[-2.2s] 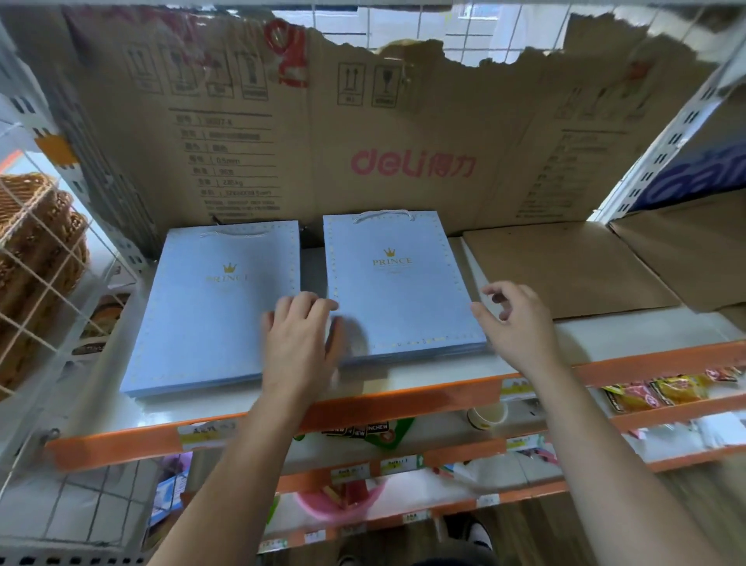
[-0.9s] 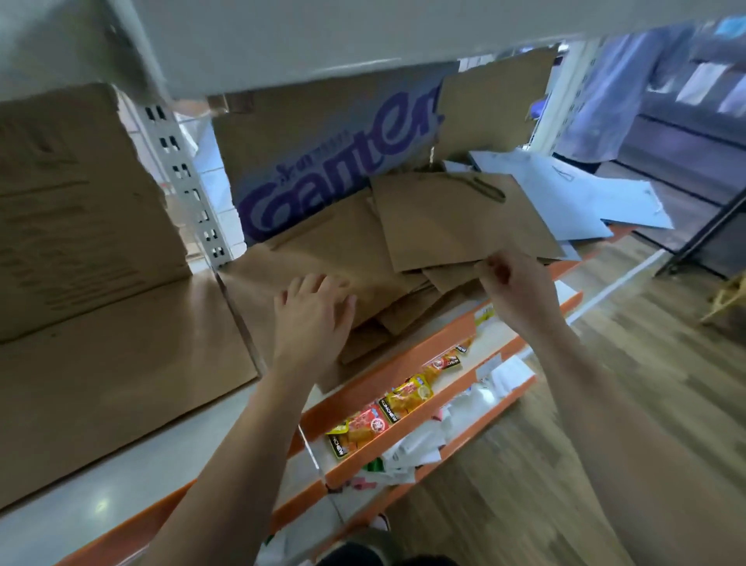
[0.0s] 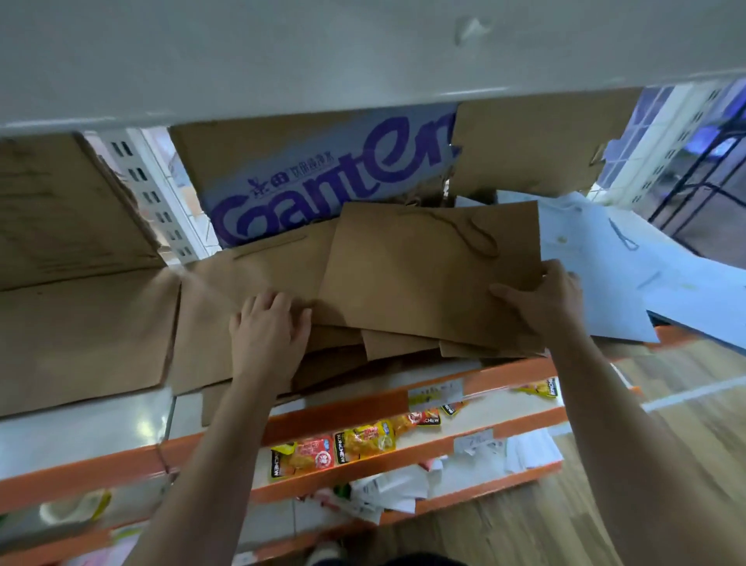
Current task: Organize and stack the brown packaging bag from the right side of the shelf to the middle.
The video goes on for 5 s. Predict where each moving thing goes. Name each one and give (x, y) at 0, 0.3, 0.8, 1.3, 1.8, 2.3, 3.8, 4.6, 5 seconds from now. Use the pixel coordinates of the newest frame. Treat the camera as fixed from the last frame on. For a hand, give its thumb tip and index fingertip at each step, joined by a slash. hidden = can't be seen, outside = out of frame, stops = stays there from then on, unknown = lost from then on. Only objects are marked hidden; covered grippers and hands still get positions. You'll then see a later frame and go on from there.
brown paper bag: (434, 274) (417, 270) (394, 279) (391, 275) (318, 282) (213, 323) (122, 312) (79, 339) (84, 334)
brown paper bag: (262, 298) (262, 298) (258, 306) (248, 315) (143, 330) (11, 353) outside hidden hidden
left hand: (304, 309)/(294, 307) (253, 311)/(242, 299) (241, 301)/(199, 317) (200, 328)/(166, 315) (55, 338)/(44, 338) outside outside outside outside
right hand: (493, 284)/(536, 268) (492, 264)/(507, 239) (470, 269)/(485, 254) (474, 261)/(480, 247) (403, 256)/(403, 249) (265, 297)/(283, 286) (156, 284)/(169, 277) (98, 365)/(113, 343) (64, 401)/(115, 350)

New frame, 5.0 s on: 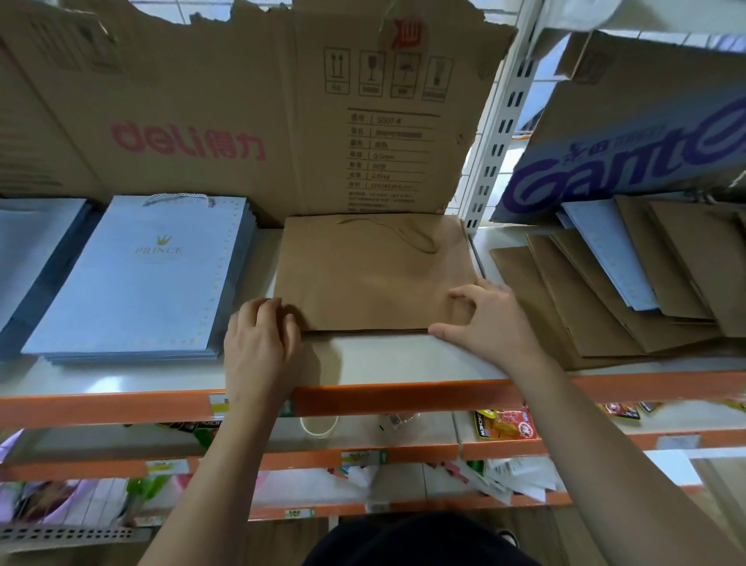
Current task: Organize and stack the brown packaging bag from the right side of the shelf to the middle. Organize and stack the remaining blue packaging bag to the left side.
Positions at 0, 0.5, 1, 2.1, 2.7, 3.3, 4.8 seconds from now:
brown paper bag: (375, 272) (270, 269) stops
light blue Prince gift bag: outside outside outside outside outside outside (286, 260)
light blue Prince gift bag: outside outside outside outside outside outside (120, 311)
left hand: (287, 316)/(279, 308) (381, 283)/(375, 271) (625, 286)/(601, 281) outside outside outside (45, 322)/(32, 343)
right hand: (428, 326)/(449, 289) (524, 290)/(523, 268) outside outside outside outside (340, 228)/(342, 243)

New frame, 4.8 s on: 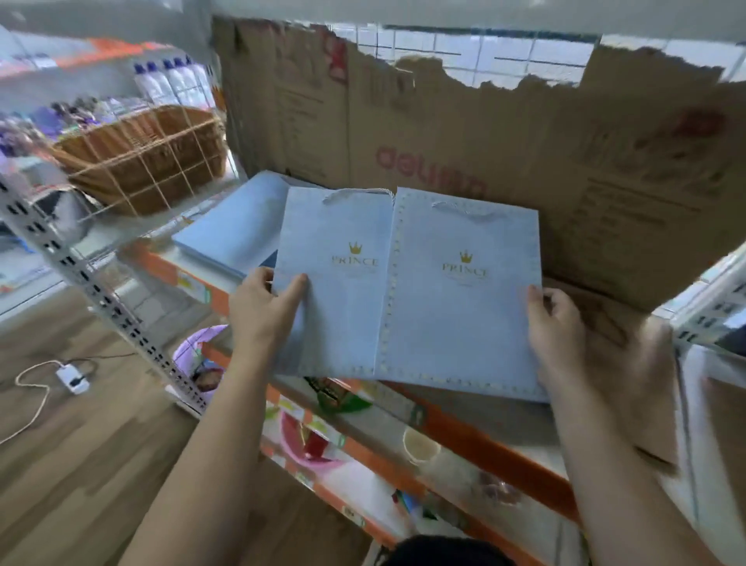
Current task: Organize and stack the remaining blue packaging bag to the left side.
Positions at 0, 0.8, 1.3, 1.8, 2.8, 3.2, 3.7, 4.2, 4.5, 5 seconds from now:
light blue Prince gift bag: (463, 292) (372, 262) (368, 274) (367, 281) (389, 267) (377, 262) (378, 267) (378, 267) (378, 267) hidden
light blue Prince gift bag: (340, 282) (284, 237) (303, 242) (293, 235) (298, 234) (298, 234) (298, 234) (298, 234) hidden hidden
left hand: (304, 271)/(287, 281) (229, 206)/(213, 205) (237, 211)/(218, 212) (218, 243)/(232, 222) (249, 250)/(259, 250) (252, 251)/(259, 251) (276, 241)/(285, 241) (483, 346)/(488, 341) outside outside
right hand: (531, 284)/(525, 299) (393, 255)/(392, 267) (381, 263)/(383, 275) (376, 269)/(376, 281) (384, 270)/(407, 273) (334, 318)/(368, 294) (372, 300)/(388, 290) (619, 428)/(631, 411) outside outside

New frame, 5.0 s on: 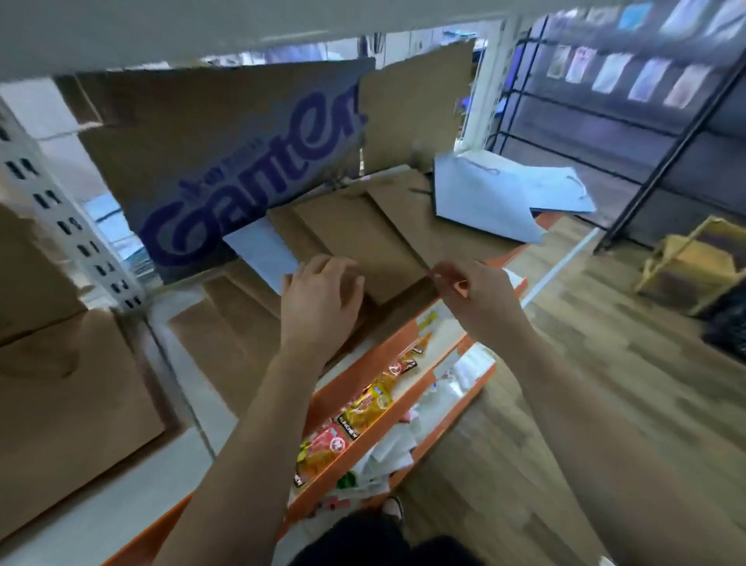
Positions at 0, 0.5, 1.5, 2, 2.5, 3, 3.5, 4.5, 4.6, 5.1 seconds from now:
light blue Prince gift bag: (554, 189) (554, 189) (553, 172) (575, 181) (572, 215) (567, 209) (583, 207) (458, 211) (434, 223) (268, 357)
light blue Prince gift bag: (484, 198) (484, 198) (484, 198) (484, 198) (485, 202) (485, 207) (488, 200) (389, 235) (361, 265) outside
left hand: (357, 279)/(350, 269) (442, 202)/(433, 199) (497, 188)/(483, 181) (489, 203)/(473, 191) (497, 210)/(448, 186) (484, 201)/(442, 203) (480, 187)/(442, 183) (373, 232)/(347, 237) (345, 272)/(306, 277) outside
right hand: (441, 281)/(434, 274) (508, 207)/(503, 204) (567, 192)/(568, 193) (627, 188)/(625, 185) (637, 204)/(630, 203) (603, 205)/(600, 210) (625, 207)/(619, 208) (494, 183)/(495, 188) (472, 191)/(474, 201) (324, 299)/(321, 316)

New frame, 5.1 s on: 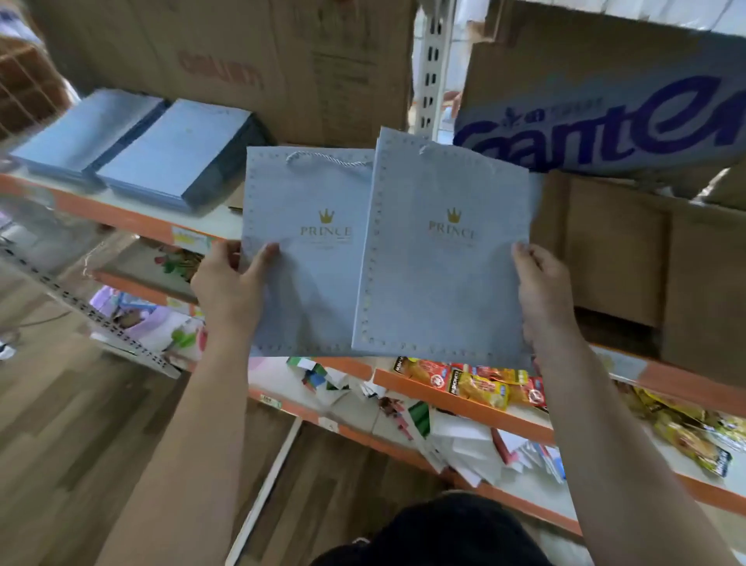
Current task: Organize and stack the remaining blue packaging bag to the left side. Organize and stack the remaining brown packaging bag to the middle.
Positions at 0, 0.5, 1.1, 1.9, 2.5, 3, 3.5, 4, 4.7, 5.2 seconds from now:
light blue Prince gift bag: (445, 247) (315, 199) (251, 161) (181, 154) (175, 158) (173, 159) (201, 155) (203, 156) (179, 148) (176, 146)
light blue Prince gift bag: (312, 251) (207, 207) (153, 159) (112, 143) (121, 142) (97, 133) (109, 133) stops
left hand: (269, 239)/(248, 249) (162, 188)/(154, 199) (101, 144)/(103, 150) (61, 116)/(50, 119) (64, 127)/(56, 116) (19, 150)/(55, 130) (60, 129)/(81, 132) (73, 140)/(83, 139) (99, 140)/(102, 140) (163, 148)/(171, 142)
right hand: (512, 238)/(501, 253) (343, 179)/(337, 186) (261, 133)/(257, 139) (175, 132)/(178, 133) (167, 139)/(172, 139) (164, 140)/(169, 140) (178, 139)/(210, 134) (192, 150)/(206, 154) (143, 187)/(191, 167) (216, 183)/(231, 175)

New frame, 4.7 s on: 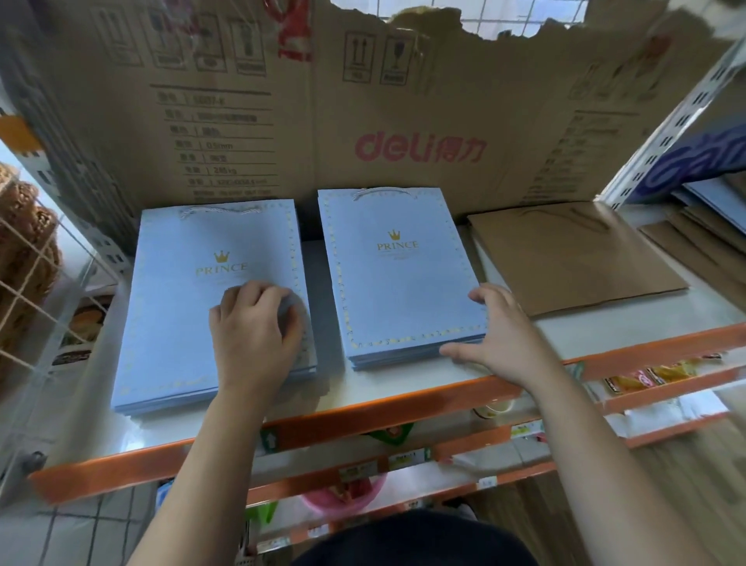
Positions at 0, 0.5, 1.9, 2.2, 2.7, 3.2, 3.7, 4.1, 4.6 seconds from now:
brown paper bag: hidden outside outside outside outside outside outside outside (741, 289)
brown paper bag: hidden outside outside outside outside outside outside outside (686, 303)
left hand: (287, 306)/(285, 303) (445, 279)/(446, 267) outside outside outside outside outside outside (728, 307)/(699, 309)
right hand: (439, 345)/(469, 288) (580, 296)/(580, 280) outside outside outside outside outside outside outside

